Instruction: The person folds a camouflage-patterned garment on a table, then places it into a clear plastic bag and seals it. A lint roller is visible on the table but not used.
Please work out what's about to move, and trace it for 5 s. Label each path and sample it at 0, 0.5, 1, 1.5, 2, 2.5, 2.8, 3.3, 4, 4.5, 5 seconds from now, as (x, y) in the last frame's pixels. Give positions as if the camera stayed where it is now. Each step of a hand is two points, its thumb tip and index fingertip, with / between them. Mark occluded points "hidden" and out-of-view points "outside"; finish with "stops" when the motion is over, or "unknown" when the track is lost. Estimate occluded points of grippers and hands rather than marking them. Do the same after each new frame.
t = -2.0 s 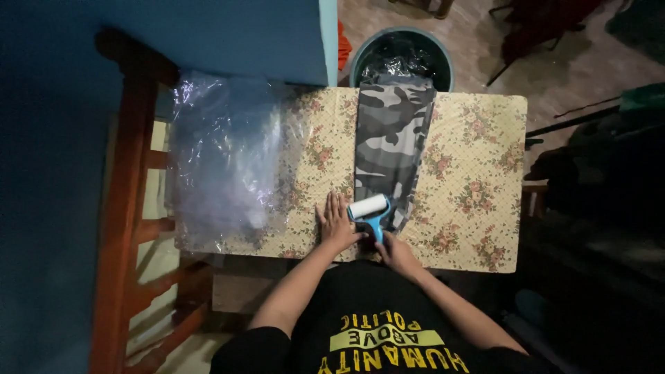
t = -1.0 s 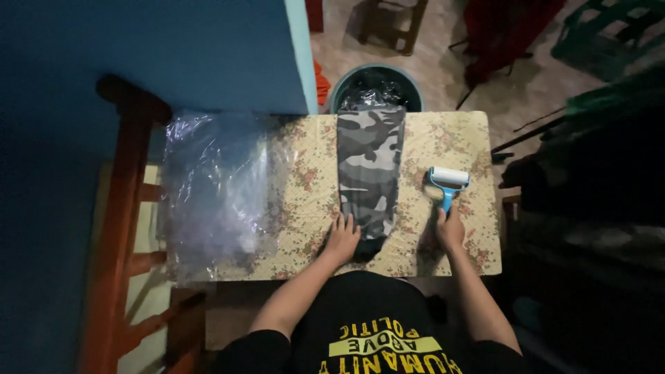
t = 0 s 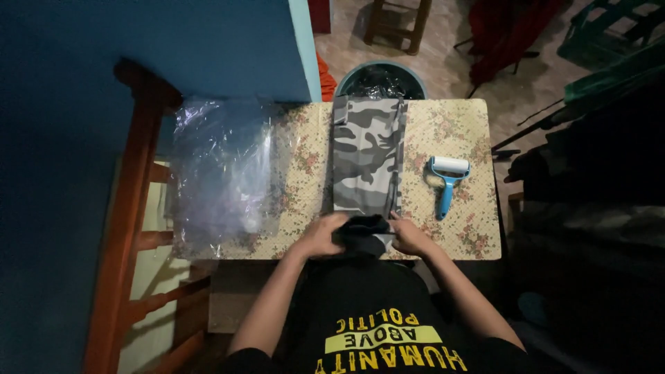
gray camouflage pants: (367, 171) (367, 179) (368, 157) (366, 172) (366, 163) stops
blue-handled lint roller: (448, 180) (448, 180) (448, 180) (448, 180) (448, 180) (448, 180) (448, 178) (357, 205) (349, 202) (359, 159) (378, 181)
left hand: (343, 250)/(349, 221) (341, 269)/(344, 260) (348, 203)/(341, 199) (346, 237)/(337, 224) (342, 188)/(329, 180) (342, 227)/(332, 215) (341, 227)/(332, 215) (349, 252)/(354, 228) stops
right hand: (393, 242)/(376, 228) (387, 273)/(388, 267) (376, 195)/(383, 189) (378, 228)/(379, 227) (381, 174)/(391, 162) (389, 221)/(395, 212) (442, 195)/(465, 191) (361, 224)/(368, 223) (350, 228)/(360, 222) (357, 178)/(367, 170) (375, 201)/(384, 200)

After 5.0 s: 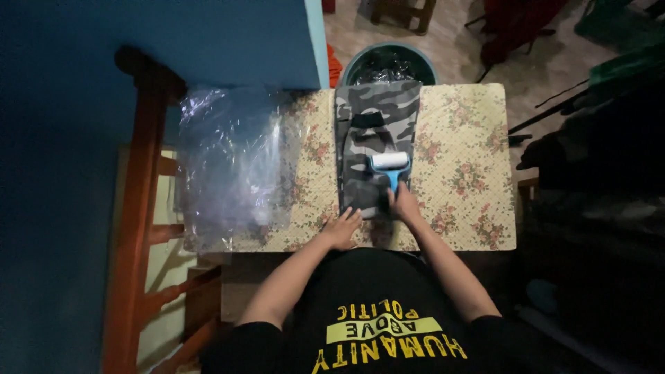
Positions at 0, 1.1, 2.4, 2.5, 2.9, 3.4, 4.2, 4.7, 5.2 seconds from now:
gray camouflage pants: (375, 148) (373, 147) (371, 144) (373, 145) (370, 137) stops
blue-handled lint roller: (391, 169) (451, 176) (451, 176) (451, 176) (451, 176) (451, 176) (451, 176) (451, 176) (420, 170)
left hand: (357, 244)/(362, 219) (351, 229)/(350, 221) (355, 216)/(366, 187) (353, 221)/(365, 193) (354, 176)/(343, 170) (351, 183)/(340, 182) (359, 196)/(358, 180) (356, 215)/(356, 197) (361, 223)/(363, 197)
right hand: (387, 190)/(396, 188) (381, 213)/(370, 206) (374, 235)/(378, 237) (385, 242)/(384, 240) (393, 145)/(397, 144) (391, 183)/(413, 164) (361, 196)/(368, 170) (438, 191)/(451, 174) (415, 191)/(423, 185)

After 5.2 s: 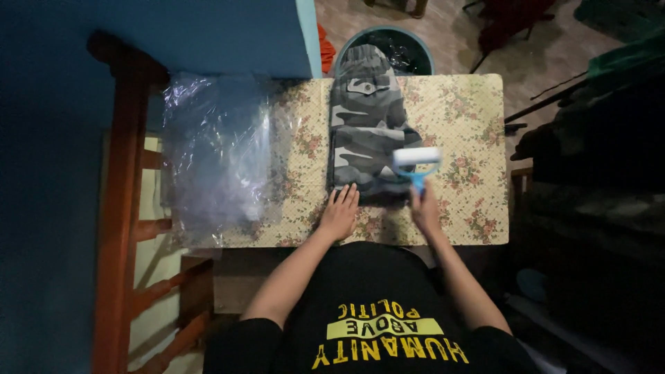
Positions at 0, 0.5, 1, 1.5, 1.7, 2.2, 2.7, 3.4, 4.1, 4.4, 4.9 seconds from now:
gray camouflage pants: (370, 130) (370, 130) (370, 130) (370, 130) (370, 130) (366, 136) (356, 186) (367, 164) (364, 151) stops
blue-handled lint roller: (417, 168) (356, 142) (389, 155) (451, 180) (452, 183) (453, 188) (453, 188) (453, 188) (432, 175) (364, 166) (352, 135)
left hand: (355, 220)/(358, 193) (354, 218)/(356, 203) (352, 219)/(357, 194) (353, 207)/(356, 192) (345, 204)/(355, 176) (342, 205)/(350, 191) (339, 186)/(343, 204) (334, 188)/(326, 181) (350, 206)/(349, 181) (350, 213)/(351, 191) (345, 217)/(341, 198)
right hand: (411, 188)/(418, 180) (359, 152)/(364, 148) (389, 170)/(392, 166) (445, 195)/(450, 188) (438, 198)/(462, 187) (373, 195)/(364, 182) (376, 239)/(378, 229) (383, 200)/(371, 183) (414, 185)/(446, 170) (365, 182)/(374, 168) (354, 147)/(360, 146)

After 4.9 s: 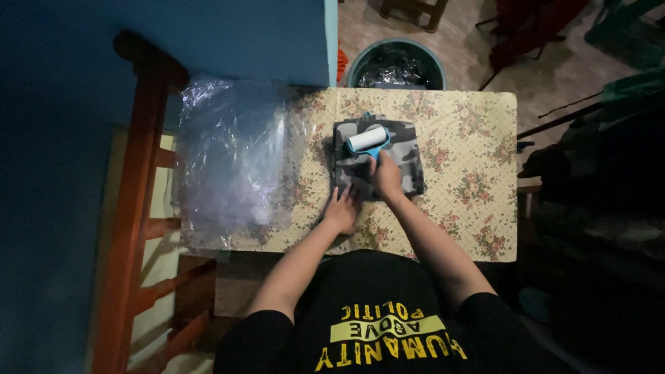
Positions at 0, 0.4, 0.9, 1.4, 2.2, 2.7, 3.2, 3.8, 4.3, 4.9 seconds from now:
gray camouflage pants: (377, 159) (377, 159) (377, 159) (377, 159) (377, 159) (376, 159) (372, 186) (379, 150) stops
blue-handled lint roller: (370, 145) (375, 175) (356, 132) (397, 191) (455, 178) (468, 188) (468, 188) (464, 182) (435, 174) (380, 127)
left hand: (357, 226)/(354, 206) (359, 221)/(360, 203) (362, 229)/(355, 216) (378, 226)/(377, 204) (354, 218)/(344, 208) (348, 181)/(328, 188) (400, 234)/(395, 224) (367, 212)/(364, 195) (374, 212)/(374, 185) (369, 217)/(358, 205)
right hand: (370, 157)/(376, 156) (373, 196)/(378, 184) (362, 157)/(363, 146) (392, 216)/(401, 207) (445, 199)/(450, 194) (436, 190)/(464, 176) (387, 180)/(382, 174) (442, 183)/(460, 169) (422, 197)/(428, 196) (375, 152)/(381, 149)

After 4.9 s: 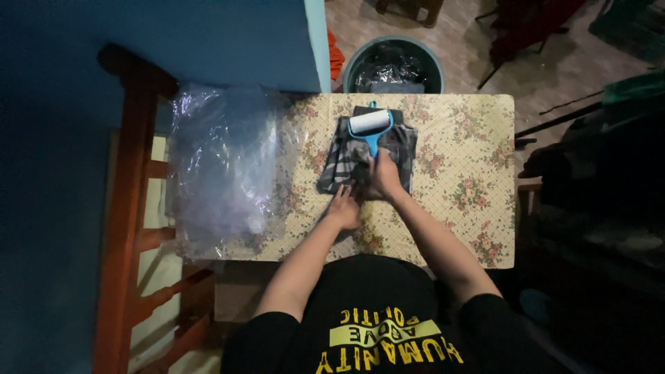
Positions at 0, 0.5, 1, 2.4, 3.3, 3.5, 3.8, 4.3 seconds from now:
blue-handled lint roller: (371, 132) (372, 134) (450, 169) (451, 174) stops
clear plastic bag: hidden hidden hidden (262, 184) (365, 164) (367, 161) (348, 190) (342, 187)
left hand: (363, 222)/(352, 209) (364, 221)/(357, 203) (292, 240)/(292, 233) (261, 220)/(255, 216) (339, 176)/(336, 180) (333, 175)/(328, 178) (345, 204)/(317, 185) (355, 226)/(357, 222)
right hand: (368, 156)/(374, 152) (376, 159)/(380, 153) (444, 185)/(471, 177) (307, 181)/(311, 179) (390, 221)/(390, 215) (412, 199)/(407, 200) (403, 202)/(405, 213) (374, 217)/(389, 230)

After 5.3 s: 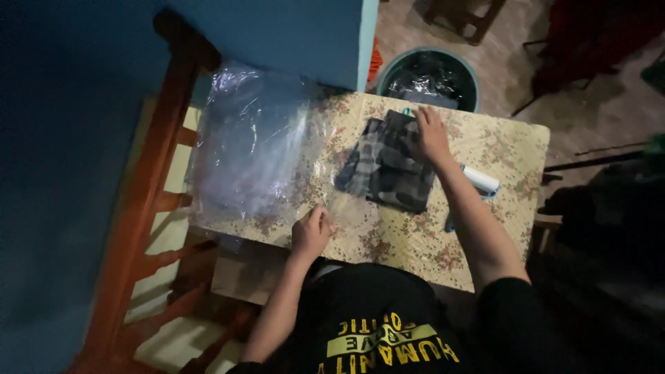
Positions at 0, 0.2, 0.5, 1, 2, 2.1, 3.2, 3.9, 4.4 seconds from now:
gray camouflage pants: (390, 162) (390, 162) (389, 171) (377, 199) (407, 184) (410, 185) (444, 234) (446, 229) (423, 228)
clear plastic bag: (341, 177) (337, 177) (333, 178) (332, 175) (329, 160) (331, 161) (372, 160) (374, 160) (366, 159)
left hand: (324, 218)/(327, 219) (320, 220)/(323, 218) (320, 214)/(321, 214) (351, 214)/(352, 206) (324, 196)/(326, 198) (323, 197)/(327, 200) (365, 172)/(367, 167) (376, 177)/(373, 172) (395, 185)/(389, 176)
right hand: (409, 140)/(414, 110) (394, 136)/(402, 101) (406, 145)/(409, 139) (397, 190)/(407, 181) (397, 194)/(400, 169) (405, 189)/(410, 166) (433, 246)/(444, 229) (442, 259)/(448, 234) (425, 268)/(430, 221)

